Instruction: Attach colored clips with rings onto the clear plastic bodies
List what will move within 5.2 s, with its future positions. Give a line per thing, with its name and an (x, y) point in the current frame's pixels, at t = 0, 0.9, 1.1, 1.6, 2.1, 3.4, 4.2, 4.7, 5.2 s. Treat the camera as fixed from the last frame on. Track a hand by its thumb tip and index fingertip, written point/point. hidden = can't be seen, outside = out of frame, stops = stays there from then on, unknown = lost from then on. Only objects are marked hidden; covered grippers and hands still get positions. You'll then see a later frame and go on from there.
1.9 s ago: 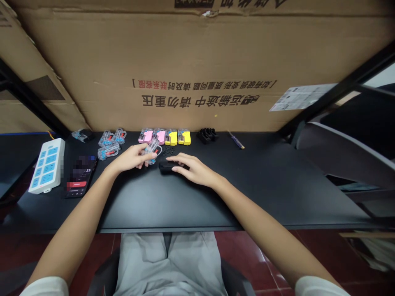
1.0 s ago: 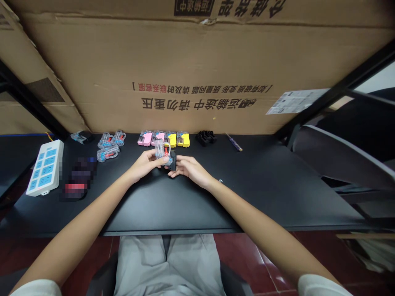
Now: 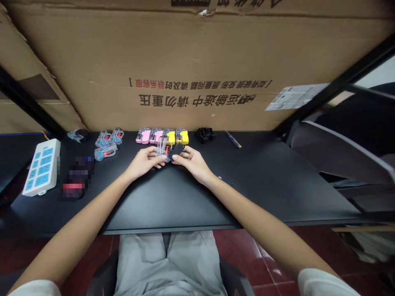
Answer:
clear plastic body with red and blue parts: (164, 149) (161, 149) (162, 150) (162, 149) (164, 152) (167, 160) (164, 147) stops
left hand: (169, 157)/(164, 156) (168, 157)/(168, 150) (170, 159)/(169, 153) (169, 158)/(168, 154) (171, 162)/(168, 158) (166, 161)/(168, 150) (168, 150)/(162, 161) (166, 150)/(160, 161) (169, 154)/(161, 165)
right hand: (172, 156)/(174, 150) (174, 154)/(175, 148) (172, 155)/(174, 150) (173, 154)/(174, 150) (170, 157)/(171, 152) (176, 152)/(171, 151) (176, 147)/(176, 159) (175, 148)/(175, 159) (171, 152)/(172, 164)

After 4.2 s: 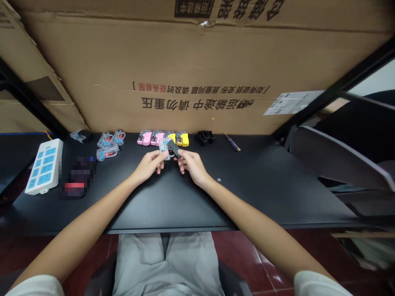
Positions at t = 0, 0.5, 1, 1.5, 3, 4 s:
clear plastic body with red and blue parts: (165, 149) (165, 147) (165, 147) (171, 144) (174, 135) (174, 135)
black plastic clip: (173, 149) (173, 147) (172, 151) (177, 146) (179, 137) (179, 137)
clear plastic body with red and blue parts: (107, 152) (107, 152) (107, 152) (107, 152) hidden (138, 152)
left hand: (169, 151)/(162, 162) (167, 151)/(160, 162) (170, 155)/(161, 166) (166, 152)/(165, 161) (125, 148)/(120, 153) (163, 163)/(162, 159)
right hand: (176, 149)/(176, 160) (175, 150)/(175, 161) (171, 154)/(171, 166) (178, 150)/(183, 148) (184, 147)/(185, 150) (194, 156)/(201, 156)

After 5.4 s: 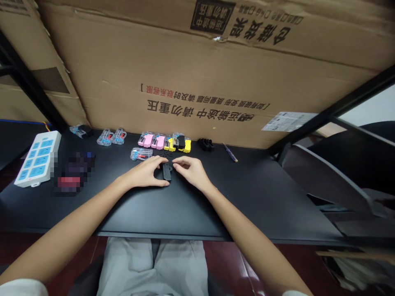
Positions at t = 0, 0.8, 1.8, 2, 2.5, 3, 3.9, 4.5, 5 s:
left hand: (168, 184)/(170, 164) (168, 186)/(170, 169) (169, 189)/(171, 171) (168, 188)/(171, 171) (169, 189)/(171, 171) (169, 189)/(171, 171) (167, 187)/(171, 170) (167, 187)/(173, 169) (166, 192)/(171, 172)
right hand: (174, 165)/(171, 163) (167, 170)/(171, 164) (168, 173)/(175, 167) (167, 174)/(174, 169) (167, 172)/(175, 167) (168, 174)/(170, 169) (177, 162)/(171, 156) (178, 166)/(175, 167) (178, 163)/(175, 162)

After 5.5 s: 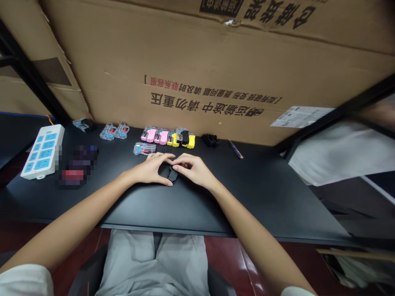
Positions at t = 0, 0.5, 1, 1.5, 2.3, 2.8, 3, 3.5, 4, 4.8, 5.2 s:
clear plastic body with red and blue parts: (144, 149) (144, 149) (144, 149) (144, 149) (146, 150) (149, 138) (158, 140) (168, 150) stops
black plastic clip: (173, 174) (173, 175) (174, 171) (173, 167) (176, 160) (180, 156) stops
left hand: (172, 185)/(177, 158) (172, 185)/(178, 154) (172, 178)/(167, 172) (175, 181)/(165, 173) (148, 152)/(146, 145) (152, 143)/(147, 138) (164, 150)/(162, 138) (172, 161)/(168, 152) stops
right hand: (172, 167)/(170, 165) (172, 168)/(169, 166) (174, 167)/(174, 166) (181, 156)/(180, 157) (177, 162)/(176, 153) (183, 150)/(187, 160) (180, 154)/(180, 155) (180, 152)/(179, 151) (181, 151)/(182, 154) stops

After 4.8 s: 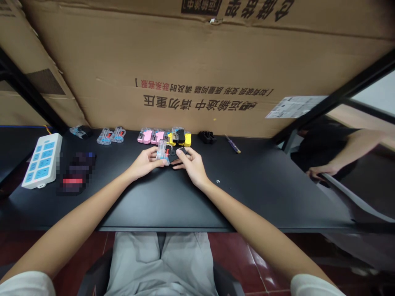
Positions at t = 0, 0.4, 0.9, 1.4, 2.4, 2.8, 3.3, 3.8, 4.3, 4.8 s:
clear plastic body with red and blue parts: (163, 152) (164, 152) (166, 154) (163, 154) (166, 144) (167, 142) (169, 144) (159, 137) (160, 135) (161, 133)
black plastic clip: (177, 155) (176, 155) (175, 156) (174, 154) (176, 147) (175, 145) (174, 148) (165, 141) (164, 138) (166, 135)
left hand: (169, 162)/(166, 153) (169, 163)/(167, 154) (169, 165)/(169, 155) (160, 146)/(165, 144) (161, 153)/(157, 160) (164, 152)/(160, 160) (167, 155)/(162, 163) (161, 141)/(159, 151) (155, 137)/(154, 148) (129, 141)/(130, 138)
right hand: (175, 150)/(176, 153) (175, 151)/(176, 154) (173, 152)/(175, 155) (174, 162)/(170, 149) (180, 150)/(179, 144) (179, 150)/(187, 135) (172, 156)/(179, 136) (167, 163)/(167, 149) (168, 163)/(167, 149) (167, 160)/(163, 154)

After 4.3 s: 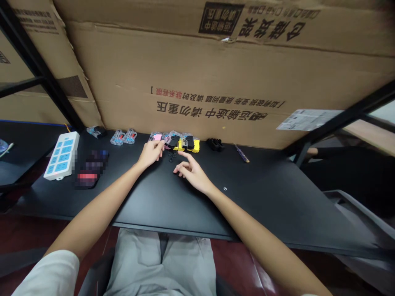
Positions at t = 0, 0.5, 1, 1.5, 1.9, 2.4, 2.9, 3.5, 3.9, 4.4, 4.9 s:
clear plastic body with red and blue parts: (130, 136) (130, 133) (137, 150) (146, 172) hidden hidden hidden (150, 155) stops
black plastic clip: hidden hidden hidden (213, 147) (215, 148) (214, 153) (196, 162) (167, 171) (167, 175) (175, 173) (175, 173)
left hand: (165, 141)/(163, 151) (140, 143)/(140, 140) (140, 143)/(139, 144) (164, 161)/(160, 165) (162, 158)/(158, 162) (171, 160)/(173, 155) (164, 158)/(166, 157) (176, 182)/(175, 164) (169, 181)/(170, 174) (178, 186)/(180, 164) (177, 184)/(179, 164)
right hand: (176, 166)/(176, 153) (175, 164)/(171, 158) (176, 163)/(172, 154) (210, 149)/(210, 138) (212, 150)/(210, 144) (210, 155)/(210, 149) (186, 163)/(188, 158) (180, 164)/(173, 158) (177, 169)/(171, 167) (189, 166)/(182, 164) (178, 168)/(176, 168)

